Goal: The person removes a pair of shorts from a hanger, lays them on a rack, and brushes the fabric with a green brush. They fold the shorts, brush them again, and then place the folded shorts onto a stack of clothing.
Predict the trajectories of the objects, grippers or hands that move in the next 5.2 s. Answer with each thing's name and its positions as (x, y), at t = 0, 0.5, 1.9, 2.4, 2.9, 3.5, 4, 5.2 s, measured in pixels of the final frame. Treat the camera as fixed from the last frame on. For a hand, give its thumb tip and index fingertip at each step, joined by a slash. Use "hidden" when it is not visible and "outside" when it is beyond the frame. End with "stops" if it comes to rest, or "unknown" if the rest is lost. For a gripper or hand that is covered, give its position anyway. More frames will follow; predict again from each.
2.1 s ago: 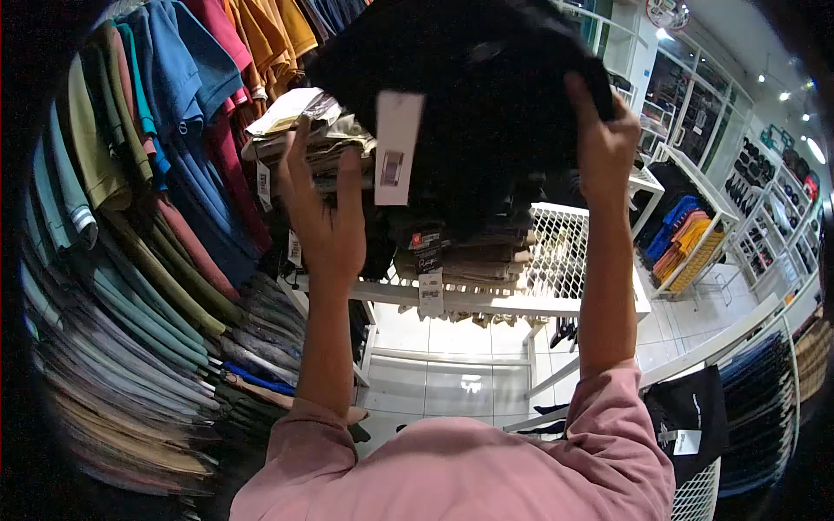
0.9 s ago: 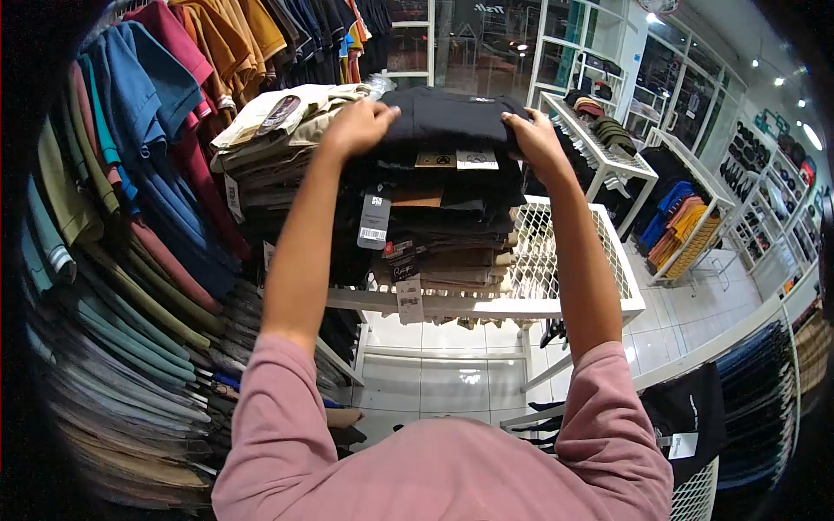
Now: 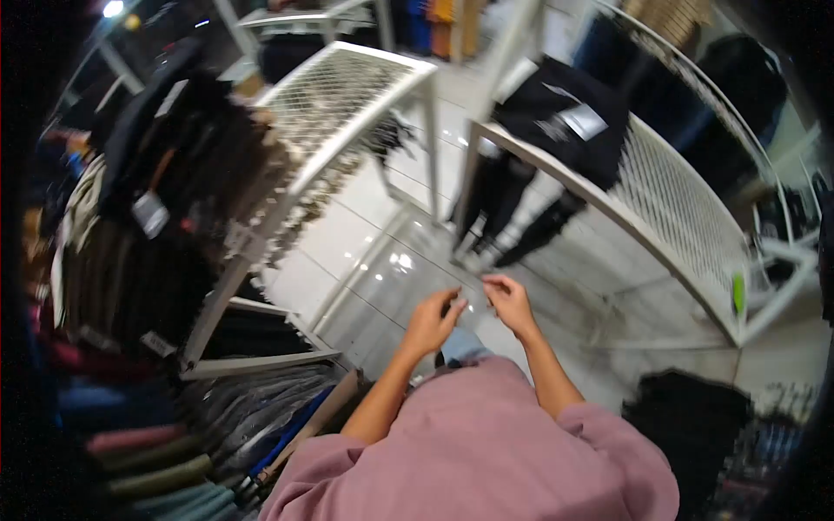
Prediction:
olive green shorts: (547, 228) (547, 228) (565, 263) (571, 279) (586, 350) (680, 297) (675, 220) (662, 222)
white clip hanger: hidden hidden (609, 233) (602, 271) (620, 321) (743, 265) (718, 151) (714, 139)
left hand: (464, 304)/(458, 290) (549, 255)/(548, 239) (589, 250)/(599, 231) (578, 296)/(594, 281) (570, 294)/(560, 250) (694, 224)/(692, 209) (680, 115)/(675, 113) (683, 99)/(679, 98)
right hand: (485, 287)/(482, 281) (555, 248)/(552, 246) (603, 228)/(608, 218) (591, 291)/(596, 288) (645, 378)/(647, 369) (769, 317)/(765, 308) (747, 178)/(737, 186) (751, 175)/(741, 167)

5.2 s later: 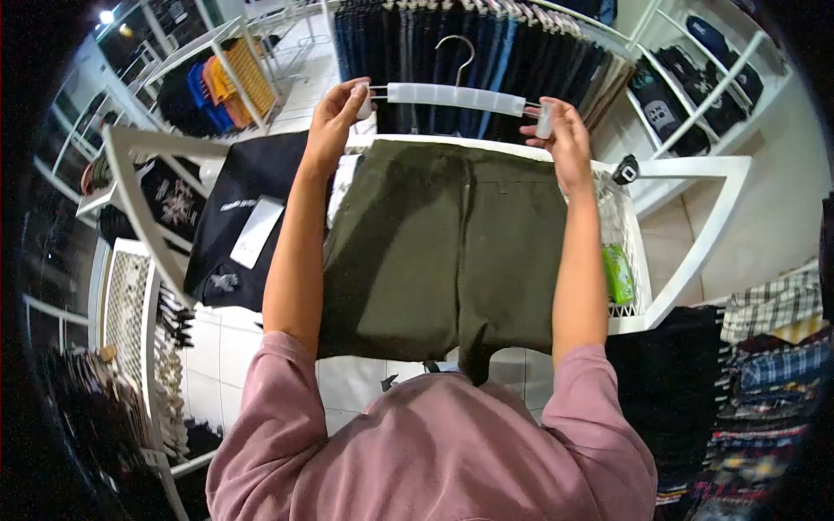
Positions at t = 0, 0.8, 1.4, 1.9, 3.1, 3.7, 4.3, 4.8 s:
olive green shorts: (450, 254) (450, 254) (450, 254) (450, 254) (450, 254) (450, 275) (457, 288) (453, 274)
white clip hanger: (455, 98) (214, 453) (182, 478) (183, 469) hidden hidden hidden hidden
green brush: (618, 274) (618, 274) (618, 274) (618, 274) (618, 274) (576, 294) (603, 373) (575, 358)
left hand: (361, 88)/(369, 82) (203, 452)/(199, 451) (195, 486)/(188, 479) (186, 477)/(183, 468) (413, 400)/(415, 375) (493, 386)/(485, 378) (486, 403)/(485, 399) (472, 385)/(443, 393)
right hand: (558, 104)/(538, 98) (229, 459)/(230, 451) (185, 480)/(185, 471) (179, 467)/(183, 463) (527, 360)/(530, 349) (573, 301)/(585, 270) (584, 374)/(613, 360) (559, 365)/(593, 349)

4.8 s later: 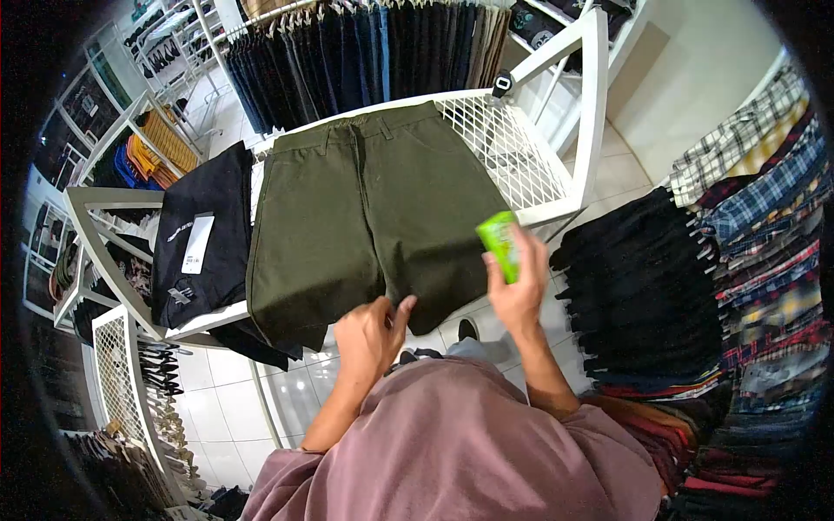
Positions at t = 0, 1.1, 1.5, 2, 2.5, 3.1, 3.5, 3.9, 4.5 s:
olive green shorts: (369, 221) (369, 214) (369, 214) (369, 214) (362, 225) (356, 237) (350, 241) (348, 249) (347, 236)
green brush: (500, 244) (427, 128) (415, 105) (346, 123) (249, 209) (283, 147) (260, 190) (248, 239) (320, 352)
left hand: (409, 304)/(387, 322) (391, 235)/(384, 234) (390, 235)/(382, 234) (276, 287)/(268, 283) (253, 313)/(242, 321) (265, 343)/(272, 346) (252, 344)/(262, 344) stops
right hand: (490, 258)/(513, 226) (432, 146)/(429, 120) (420, 117)/(415, 95) (357, 132)/(348, 107) (278, 206)/(252, 194) (298, 152)/(286, 134) (282, 194)/(267, 176) (277, 239)/(254, 222) (370, 337)/(328, 336)

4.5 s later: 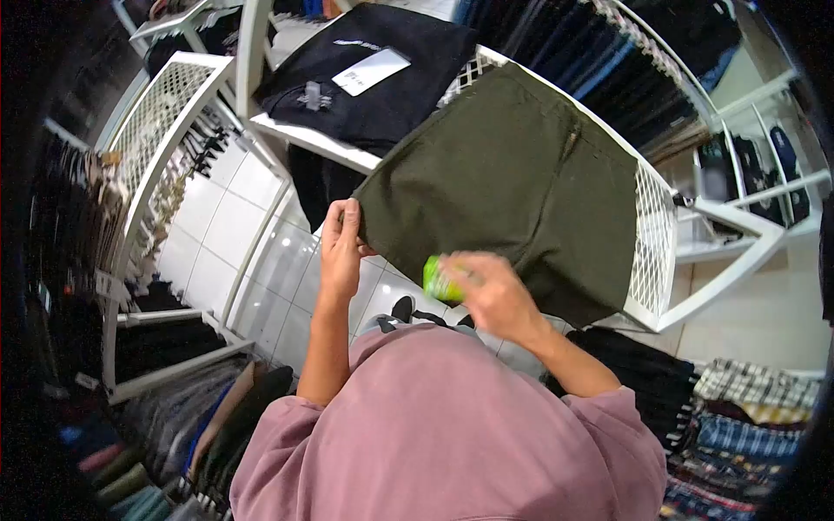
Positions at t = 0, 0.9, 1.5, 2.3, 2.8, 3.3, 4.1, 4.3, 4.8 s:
green brush: (446, 279) (516, 192) (602, 189) (564, 120) (480, 127) (624, 202) (572, 305) (599, 335) (657, 320)
left hand: (348, 201)/(362, 212) (367, 192)/(355, 191) (451, 194)/(449, 181) (452, 190)/(449, 181) (451, 191)/(449, 181) (451, 191)/(448, 181) (449, 191)/(448, 182) (451, 191)/(450, 181) (541, 277)/(551, 271)
right hand: (470, 293)/(444, 263) (507, 219)/(519, 179) (593, 201)/(616, 174) (555, 137)/(574, 111) (478, 154)/(479, 112) (613, 213)/(635, 195) (560, 307)/(596, 307) (587, 328)/(614, 337) (645, 315)/(677, 319)

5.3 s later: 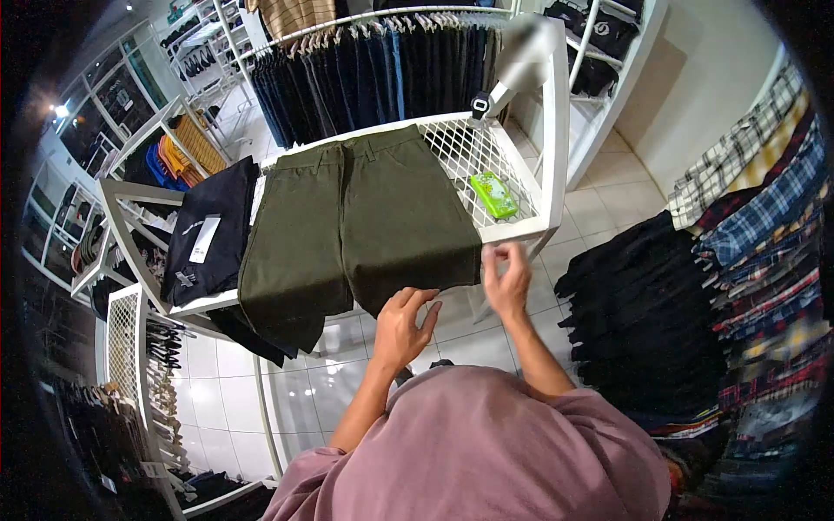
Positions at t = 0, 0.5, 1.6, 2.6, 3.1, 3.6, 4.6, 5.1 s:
olive green shorts: (354, 232) (346, 237) (314, 244) (319, 229) (379, 203) (377, 209) (388, 207) (388, 207)
green brush: (494, 195) (494, 195) (494, 195) (494, 195) (465, 195) (431, 195) (352, 242) (343, 162)
left hand: (438, 308)/(435, 296) (424, 302)/(435, 256) (244, 319)/(224, 322) (254, 312)/(249, 301) (323, 270)/(302, 251) (304, 269)/(324, 274) (323, 251)/(321, 241) (333, 254)/(334, 241)
right hand: (484, 250)/(495, 253) (446, 246)/(437, 246) (293, 191)/(315, 162) (306, 135)/(327, 131) (435, 152)/(453, 128) (429, 206)/(437, 173) (355, 260)/(345, 223) (352, 176)/(338, 154)

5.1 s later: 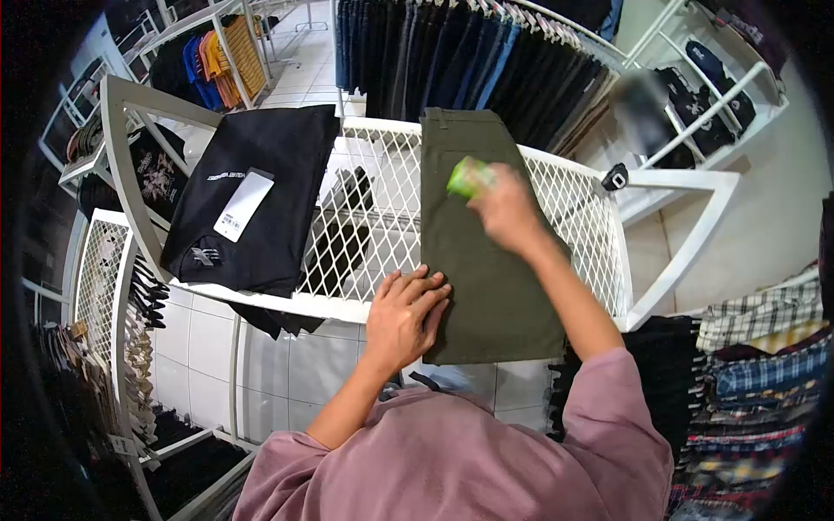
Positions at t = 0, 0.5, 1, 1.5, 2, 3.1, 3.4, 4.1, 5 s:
green brush: (472, 180) (500, 107) (530, 254) (513, 350) (567, 309) (458, 134) (436, 176) (558, 294) (550, 345)
right hand: (475, 201)/(469, 168) (500, 115)/(504, 92) (525, 270)/(541, 231) (492, 361)/(513, 328) (555, 318)/(576, 291) (465, 151)/(462, 123) (446, 192)/(443, 156) (545, 300)/(568, 272) (525, 354)/(550, 328)

